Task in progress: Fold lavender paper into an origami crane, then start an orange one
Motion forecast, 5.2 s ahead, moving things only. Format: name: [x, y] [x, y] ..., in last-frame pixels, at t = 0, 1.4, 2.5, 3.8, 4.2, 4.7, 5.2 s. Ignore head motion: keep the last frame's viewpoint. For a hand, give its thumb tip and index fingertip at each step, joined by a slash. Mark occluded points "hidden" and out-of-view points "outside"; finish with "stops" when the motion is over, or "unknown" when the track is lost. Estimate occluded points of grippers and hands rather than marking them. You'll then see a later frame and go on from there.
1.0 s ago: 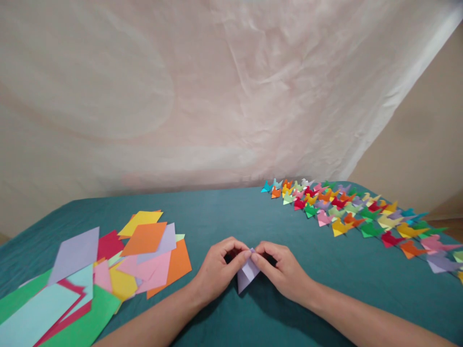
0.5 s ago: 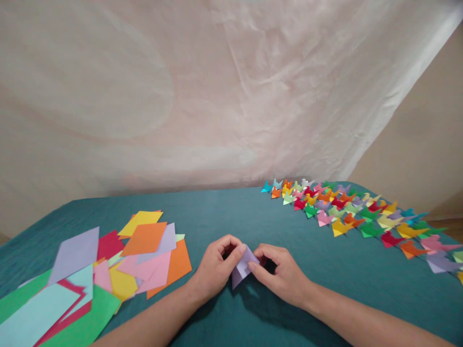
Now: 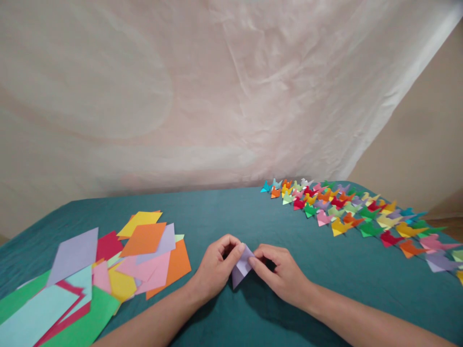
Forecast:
folded lavender paper: [242, 267] [248, 274] [251, 268] [250, 251] [250, 257] stops
left hand: [244, 247]/[242, 256] [252, 256]/[248, 265] [249, 259]/[250, 268] [246, 253]/[251, 244] [246, 253]/[247, 253] [246, 251]/[247, 253] [251, 257]/[252, 255]
right hand: [252, 260]/[258, 273] [254, 254]/[253, 263] [254, 257]/[253, 263] [257, 244]/[256, 251] [256, 251]/[253, 255] [255, 253]/[246, 251] [255, 254]/[246, 253]

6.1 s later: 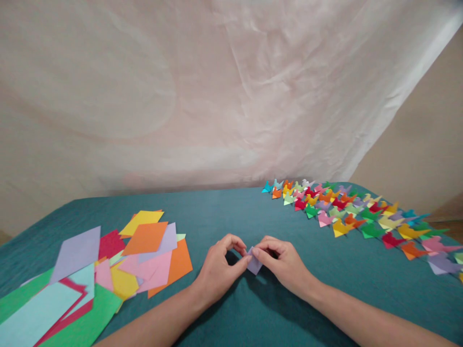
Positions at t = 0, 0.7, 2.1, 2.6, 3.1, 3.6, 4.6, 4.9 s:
left hand: [249, 256]/[246, 252] [248, 257]/[251, 257] [246, 276]/[259, 265] [241, 282]/[261, 277] [242, 289]/[260, 277] [245, 297]/[259, 275] stops
right hand: [254, 251]/[252, 260] [253, 249]/[259, 256] [258, 251]/[260, 253] [258, 251]/[260, 253] [260, 253]/[254, 248] [262, 262]/[253, 253] [264, 268]/[254, 260] [262, 264]/[251, 253]

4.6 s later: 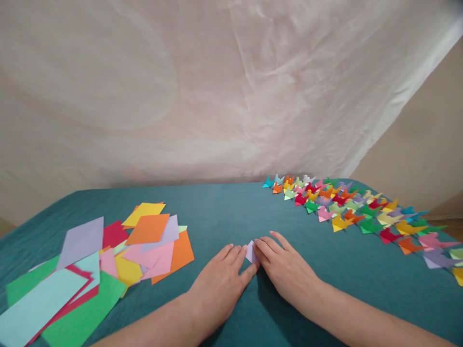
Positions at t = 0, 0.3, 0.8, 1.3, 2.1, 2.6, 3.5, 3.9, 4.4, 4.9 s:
left hand: [244, 285]/[259, 265] [243, 287]/[259, 265] [242, 272]/[251, 258] [241, 280]/[253, 261] [244, 275]/[254, 258] [254, 269]/[258, 251] [251, 265]/[258, 253] [251, 266]/[259, 255] [252, 266]/[258, 248] [253, 267]/[258, 249]
right hand: [263, 258]/[254, 251] [261, 255]/[251, 245] [265, 261]/[251, 252] [285, 273]/[255, 269] [263, 250]/[256, 245] [262, 250]/[256, 247] [262, 244]/[254, 242] [260, 240]/[255, 239] [260, 249]/[255, 239] [264, 267]/[253, 238]

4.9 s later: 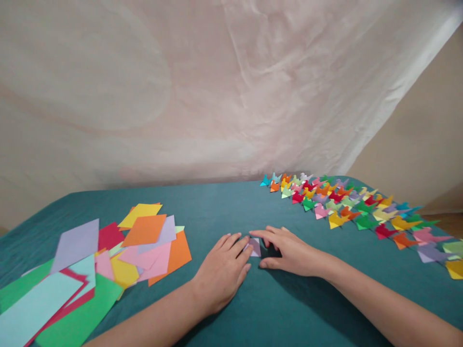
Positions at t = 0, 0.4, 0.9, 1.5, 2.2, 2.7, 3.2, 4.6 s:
left hand: [251, 266]/[255, 248] [250, 266]/[255, 250] [246, 266]/[250, 257] [246, 264]/[251, 260] [244, 266]/[247, 265] [248, 269]/[254, 260] [254, 289]/[253, 259] [255, 284]/[253, 258]
right hand: [262, 266]/[251, 237] [264, 267]/[253, 243] [265, 265]/[257, 247] [263, 257]/[255, 257] [257, 248]/[258, 252] [256, 246]/[259, 251] stops

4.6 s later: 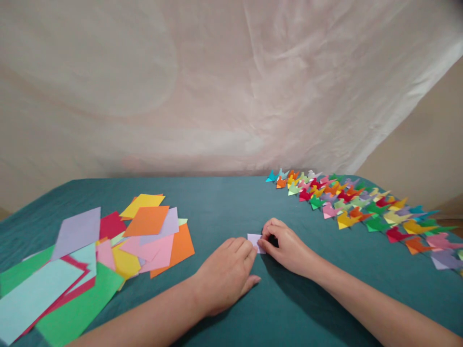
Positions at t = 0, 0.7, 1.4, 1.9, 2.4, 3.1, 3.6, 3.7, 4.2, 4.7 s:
left hand: [261, 281]/[259, 255] [260, 281]/[259, 255] [259, 276]/[259, 255] [257, 273]/[259, 254] [256, 269]/[254, 259] [243, 245]/[255, 242] [247, 255]/[259, 250] [246, 256]/[259, 250] [236, 247]/[255, 250] [242, 251]/[257, 252]

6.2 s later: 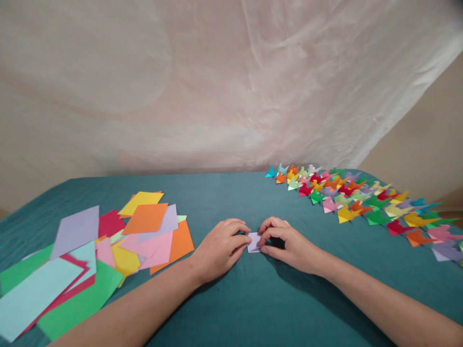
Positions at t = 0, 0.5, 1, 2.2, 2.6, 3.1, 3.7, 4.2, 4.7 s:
left hand: [246, 246]/[254, 245] [244, 251]/[251, 254] [239, 256]/[252, 254] [236, 259]/[251, 256] [244, 259]/[259, 253] [248, 258]/[260, 252] [234, 256]/[257, 251] [235, 252]/[256, 246] [239, 251]/[258, 242]
right hand: [263, 248]/[261, 250] [263, 247]/[261, 250] [263, 241]/[264, 245] [263, 240]/[264, 243] [262, 240]/[263, 239] [260, 240]/[263, 236] [262, 235]/[266, 233] [261, 238]/[265, 235] [260, 242]/[263, 233]

